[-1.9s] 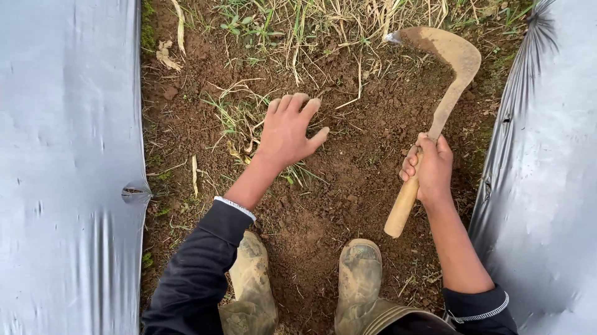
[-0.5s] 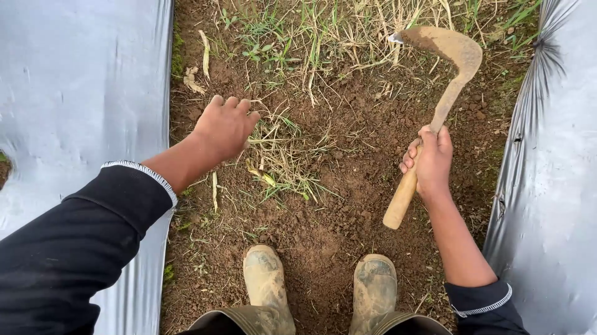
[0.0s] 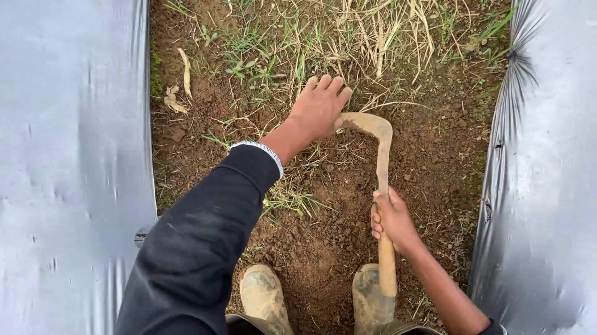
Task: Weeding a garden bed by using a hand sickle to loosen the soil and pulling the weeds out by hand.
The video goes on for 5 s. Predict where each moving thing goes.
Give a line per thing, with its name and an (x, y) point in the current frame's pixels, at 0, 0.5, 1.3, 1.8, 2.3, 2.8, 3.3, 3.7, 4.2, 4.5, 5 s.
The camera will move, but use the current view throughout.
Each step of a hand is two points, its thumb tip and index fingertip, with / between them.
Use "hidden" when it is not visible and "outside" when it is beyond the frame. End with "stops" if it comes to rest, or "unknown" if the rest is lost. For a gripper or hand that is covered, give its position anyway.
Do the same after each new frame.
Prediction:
hand sickle with wooden handle: (382, 174) (445, 108) (412, 115) (400, 99) (385, 89) (381, 85) (376, 120) (337, 180) (425, 130) (382, 171) (401, 162)
bunch of green and dry weeds: (283, 181) (283, 181) (283, 181) (283, 181) (283, 181) (283, 181) (283, 181) (283, 181) (280, 182) (300, 179) (300, 179)
left hand: (343, 122)/(345, 93) (348, 79)/(346, 48) (342, 90)/(342, 58) (343, 93)/(342, 58) (345, 93)/(343, 59) (366, 78)/(351, 31) (344, 107)/(343, 66) (318, 108)/(306, 94) (302, 142)/(295, 123) (337, 116)/(325, 89) (335, 90)/(324, 87)
right hand: (377, 196)/(371, 190) (425, 124)/(422, 126) (398, 131)/(393, 132) (386, 114)/(383, 112) (374, 104)/(372, 102) (364, 102)/(366, 104) (363, 142)/(361, 135) (335, 205)/(333, 192) (401, 153)/(401, 145) (366, 195)/(365, 190) (383, 186)/(386, 184)

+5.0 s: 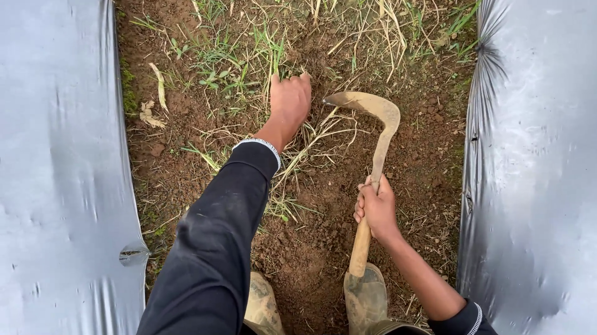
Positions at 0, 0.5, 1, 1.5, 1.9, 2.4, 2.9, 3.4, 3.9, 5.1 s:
hand sickle with wooden handle: (379, 163) (413, 143) (353, 193) (399, 145) (403, 127) (374, 144) (434, 111) (420, 117) (433, 100) (440, 126)
bunch of green and dry weeds: (283, 184) (275, 186) (274, 192) (271, 187) (286, 170) stops
left hand: (309, 95)/(299, 92) (331, 153)/(310, 150) (330, 158)/(342, 121) (319, 160)/(317, 141) (333, 87)/(338, 65) (333, 79)/(328, 86) (343, 99)/(336, 105) (373, 99)/(393, 72) (334, 67)/(330, 70) (391, 77)/(368, 62)
right hand: (363, 188)/(365, 186) (389, 164)/(391, 163) (345, 211)/(342, 209) (379, 165)/(380, 165) (382, 148)/(382, 146) (362, 163)/(362, 161) (407, 133)/(409, 132) (398, 138)/(399, 136) (402, 123)/(405, 117) (416, 148)/(416, 146)

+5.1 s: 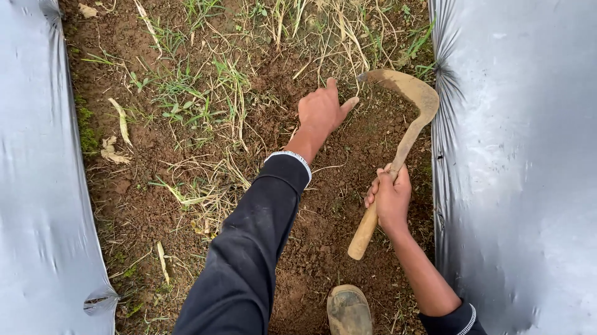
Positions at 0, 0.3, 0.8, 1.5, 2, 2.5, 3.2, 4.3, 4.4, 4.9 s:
hand sickle with wooden handle: (403, 151) (387, 163) (364, 201) (299, 137) (302, 148) (301, 142) (303, 151) (294, 200) (295, 202) (343, 155)
bunch of green and dry weeds: (219, 191) (219, 191) (219, 191) (219, 191) (219, 191) (219, 191) (219, 191) (223, 216) (227, 213) (239, 211)
left hand: (354, 103)/(331, 88) (336, 101)/(333, 98) (312, 138)/(306, 134) (246, 142)/(240, 119) (210, 136)/(211, 139) (219, 139)/(223, 139) (217, 141)/(221, 136) (235, 144)/(233, 122) (242, 150)/(243, 135) (242, 188)/(245, 175)
right hand: (382, 173)/(382, 171) (373, 186)/(371, 182) (355, 221)/(352, 214) (294, 158)/(294, 156) (294, 167)/(303, 156) (297, 160)/(302, 155) (299, 170)/(304, 166) (298, 223)/(300, 209) (298, 226)/(301, 222) (332, 176)/(330, 165)

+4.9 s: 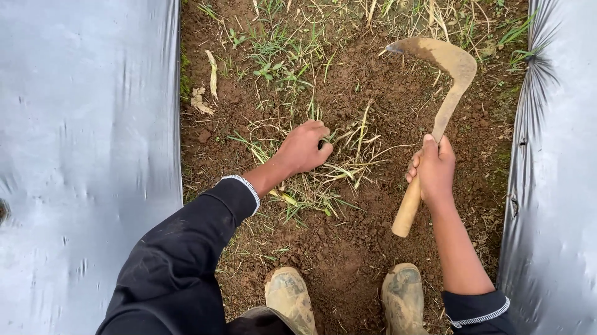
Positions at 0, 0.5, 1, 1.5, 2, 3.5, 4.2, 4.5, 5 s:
hand sickle with wooden handle: (441, 121) (436, 123) (417, 123) (409, 108) (400, 167) (404, 126) (369, 108) (372, 102) (363, 135)
bunch of green and dry weeds: (317, 169) (314, 168) (315, 173) (315, 173) (315, 173) (313, 177) (304, 174) stops
left hand: (328, 145)/(328, 136) (330, 136)/(325, 128) (324, 128)/(320, 124) (313, 136)/(316, 128) (318, 132)/(314, 101) (319, 143)/(317, 130) (278, 109)/(279, 104) (282, 114)/(284, 111) (282, 116)/(286, 113)
right hand: (428, 140)/(421, 132) (418, 139)/(413, 135) (404, 138)/(401, 134) (397, 128)/(390, 124) (404, 187)/(399, 178) (394, 146)/(389, 142) (362, 129)/(364, 120) (362, 126)/(358, 121) (363, 155)/(361, 150)

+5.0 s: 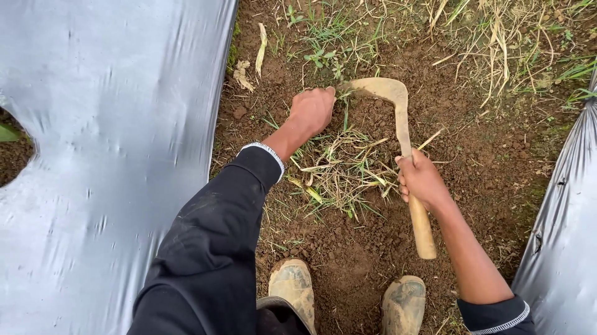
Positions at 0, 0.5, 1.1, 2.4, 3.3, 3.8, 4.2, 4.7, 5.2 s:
hand sickle with wooden handle: (404, 142) (411, 134) (420, 162) (455, 120) (420, 94) (410, 101) (411, 123) (406, 160) (471, 117)
left hand: (323, 106)/(325, 104) (319, 107)/(321, 105) (331, 117)/(336, 97) (363, 124)/(370, 99) (345, 95)/(338, 84) (332, 96)/(326, 81) (336, 92)/(330, 85) (365, 105)/(367, 84) (350, 133)/(354, 118)
right hand: (401, 163)/(398, 157) (405, 152)/(402, 148) (423, 188)/(419, 179) (441, 135)/(432, 138) (413, 108)/(411, 106) (406, 115)/(405, 113) (407, 138)/(402, 136) (407, 179)/(402, 170) (451, 131)/(439, 130)

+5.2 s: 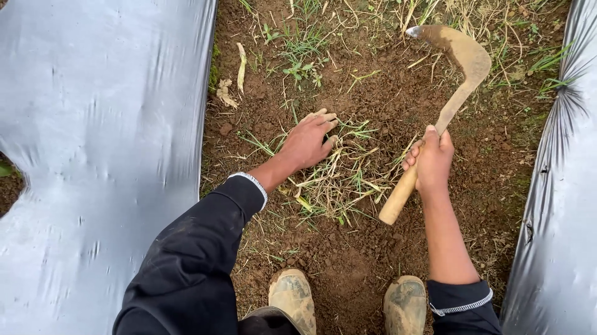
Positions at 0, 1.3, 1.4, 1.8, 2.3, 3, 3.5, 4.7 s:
hand sickle with wooden handle: (447, 114) (419, 144) (424, 132) (398, 173) (446, 40) (382, 56) (379, 63) (413, 41)
left hand: (335, 140)/(338, 124) (337, 141)/(336, 115) (339, 154)/(343, 131) (345, 130)/(335, 105) (333, 178)/(336, 146) (315, 119)/(315, 97) (307, 83)/(294, 56) (312, 96)/(293, 65)
right hand: (429, 130)/(419, 130) (419, 166)/(418, 152) (416, 152)/(415, 142) (405, 196)/(403, 185) (452, 83)/(460, 85) (376, 73)/(379, 71) (375, 82)/(384, 77) (399, 66)/(398, 63)

